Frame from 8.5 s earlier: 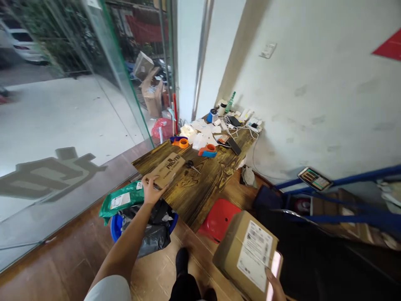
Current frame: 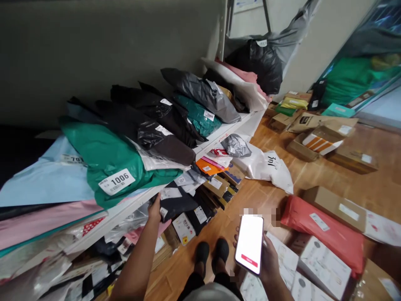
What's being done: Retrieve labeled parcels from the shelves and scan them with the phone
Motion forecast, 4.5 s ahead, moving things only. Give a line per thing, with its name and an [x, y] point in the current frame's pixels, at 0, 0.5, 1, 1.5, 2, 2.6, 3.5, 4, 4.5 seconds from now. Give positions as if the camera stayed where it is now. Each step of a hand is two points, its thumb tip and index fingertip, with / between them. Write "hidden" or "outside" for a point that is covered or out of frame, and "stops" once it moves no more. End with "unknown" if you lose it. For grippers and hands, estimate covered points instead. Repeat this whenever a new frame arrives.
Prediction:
smartphone: [250, 242] [268, 221] [400, 291] outside [363, 292] [367, 286] [361, 280] stops
large black plastic mailer bag: [177, 203] [181, 228] [261, 205] [299, 207] [306, 215] [305, 211] [302, 209] [304, 210] [307, 212]
left hand: [159, 199]/[157, 205] [161, 227]/[170, 229] [249, 191]/[240, 183] [270, 191]/[264, 179] [275, 195]/[272, 184] [278, 194]/[273, 185] [276, 191]/[271, 183] [278, 192]/[273, 184] [281, 193]/[275, 185]
right hand: [259, 233]/[243, 230] [280, 212]/[263, 204] outside/[392, 267] outside/[389, 288] outside/[366, 265] outside/[370, 261] outside/[366, 257] outside/[368, 258] outside/[366, 258]

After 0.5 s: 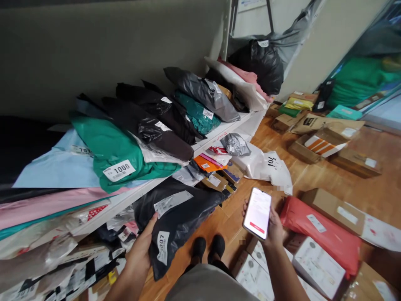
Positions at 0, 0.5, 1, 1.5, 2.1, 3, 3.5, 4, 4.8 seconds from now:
smartphone: [258, 213] [373, 279] [361, 295] [330, 272] [332, 267] [328, 262] [330, 263] stops
large black plastic mailer bag: [177, 216] [250, 198] [284, 200] [290, 207] [289, 203] [286, 201] [288, 202] [290, 204] [279, 192]
left hand: [158, 213]/[166, 216] [239, 183]/[232, 178] [257, 184]/[255, 174] [261, 188]/[262, 179] [265, 187]/[262, 179] [263, 185]/[260, 178] [265, 185]/[261, 178] [266, 186]/[263, 179] [275, 195]/[268, 191]
right hand: [269, 206]/[254, 198] [390, 277]/[369, 259] outside/[359, 275] outside/[338, 252] outside/[341, 248] outside/[338, 244] outside/[340, 245] outside/[338, 246] outside/[339, 246]

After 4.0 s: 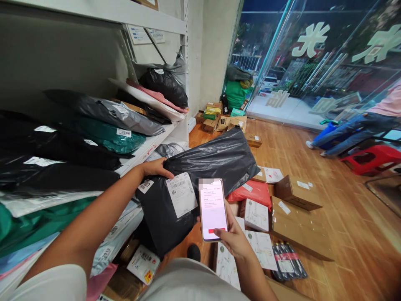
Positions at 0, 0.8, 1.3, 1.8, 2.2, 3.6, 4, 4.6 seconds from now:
smartphone: [213, 210] [214, 209] [214, 201] [215, 198] [223, 210] [172, 186] [118, 277] hidden
large black plastic mailer bag: [193, 184] [194, 179] [199, 181] [199, 188] [189, 194] [123, 250] outside hidden
left hand: [173, 179]/[174, 175] [191, 182]/[188, 182] [198, 181]/[200, 184] [209, 178]/[207, 181] [184, 191]/[189, 186] outside outside unknown
right hand: [216, 230]/[220, 196] [218, 231]/[221, 195] [227, 201]/[219, 190] [227, 199]/[223, 189] [235, 201]/[220, 197] [171, 185]/[166, 182] unknown

